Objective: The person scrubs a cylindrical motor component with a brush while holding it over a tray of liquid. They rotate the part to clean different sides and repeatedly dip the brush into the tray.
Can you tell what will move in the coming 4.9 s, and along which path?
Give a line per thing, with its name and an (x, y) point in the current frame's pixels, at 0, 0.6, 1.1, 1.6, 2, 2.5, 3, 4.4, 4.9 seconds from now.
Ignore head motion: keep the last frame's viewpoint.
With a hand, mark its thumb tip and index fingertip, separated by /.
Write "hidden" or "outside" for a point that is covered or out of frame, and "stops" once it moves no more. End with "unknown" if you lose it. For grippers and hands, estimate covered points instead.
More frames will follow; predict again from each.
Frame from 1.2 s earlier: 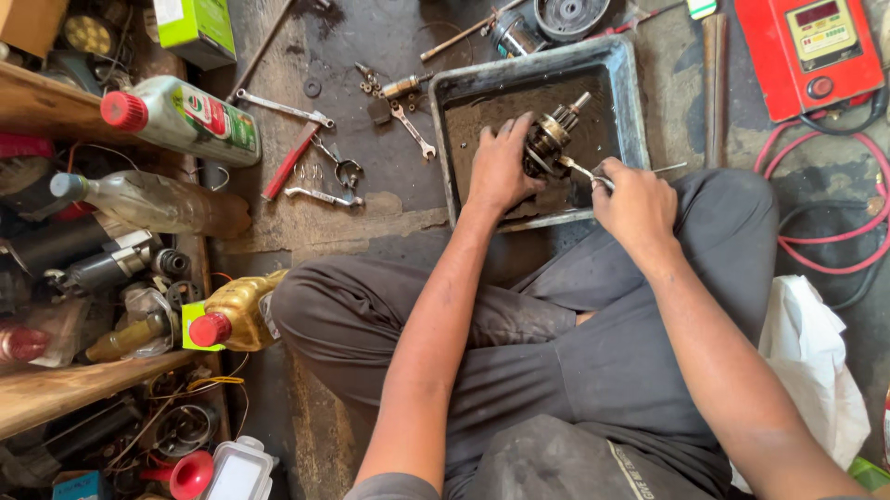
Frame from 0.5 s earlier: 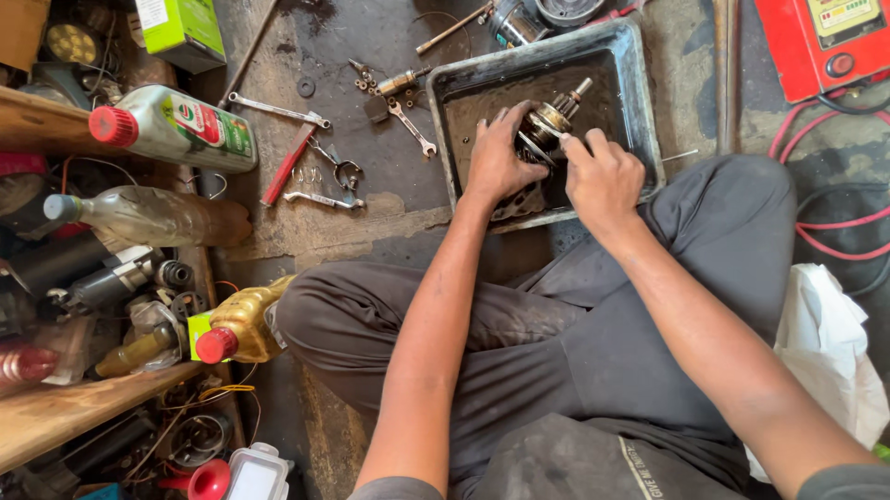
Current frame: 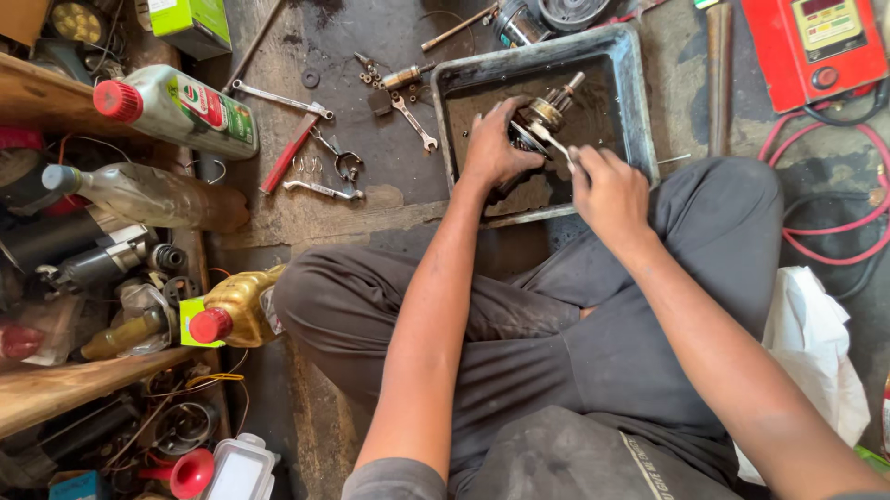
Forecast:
small white toothbrush: (559, 146) (556, 157) (595, 154) (573, 140) (568, 152) (558, 152) (571, 157) (575, 142) (558, 127)
left hand: (539, 161)/(525, 103) (540, 176)/(516, 113) (538, 169)/(517, 110) (538, 167)/(517, 111) (540, 166)/(514, 109) (541, 172)/(517, 113) (542, 171)/(524, 111) (539, 182)/(520, 105) (538, 181)/(529, 98)
right hand: (570, 158)/(573, 153) (565, 165)/(567, 156) (605, 164)/(609, 156) (579, 146)/(582, 139) (575, 162)/(576, 155) (571, 165)/(570, 156) (581, 165)/(583, 155) (584, 167)/(575, 143) (581, 165)/(576, 143)

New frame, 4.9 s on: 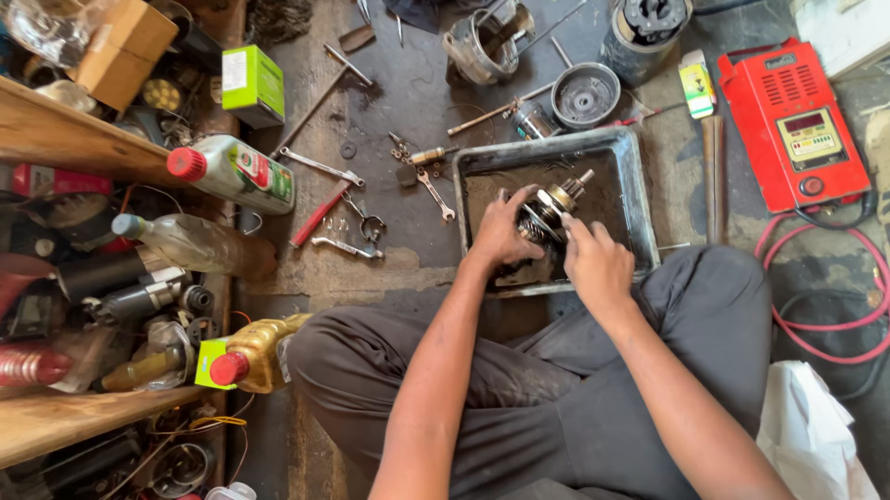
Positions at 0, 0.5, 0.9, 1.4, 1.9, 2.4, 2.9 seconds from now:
small white toothbrush: (562, 212) (580, 231) (602, 232) (581, 245) (578, 236) (582, 241) (563, 236)
left hand: (543, 258)/(538, 186) (542, 258)/(537, 190) (533, 246)/(521, 177) (547, 249)/(532, 199) stops
right hand: (581, 247)/(577, 228) (591, 250)/(579, 223) (610, 254)/(603, 235) (590, 254)/(587, 241) (596, 257)/(588, 240) (595, 254)/(591, 239) (582, 255)/(573, 236)

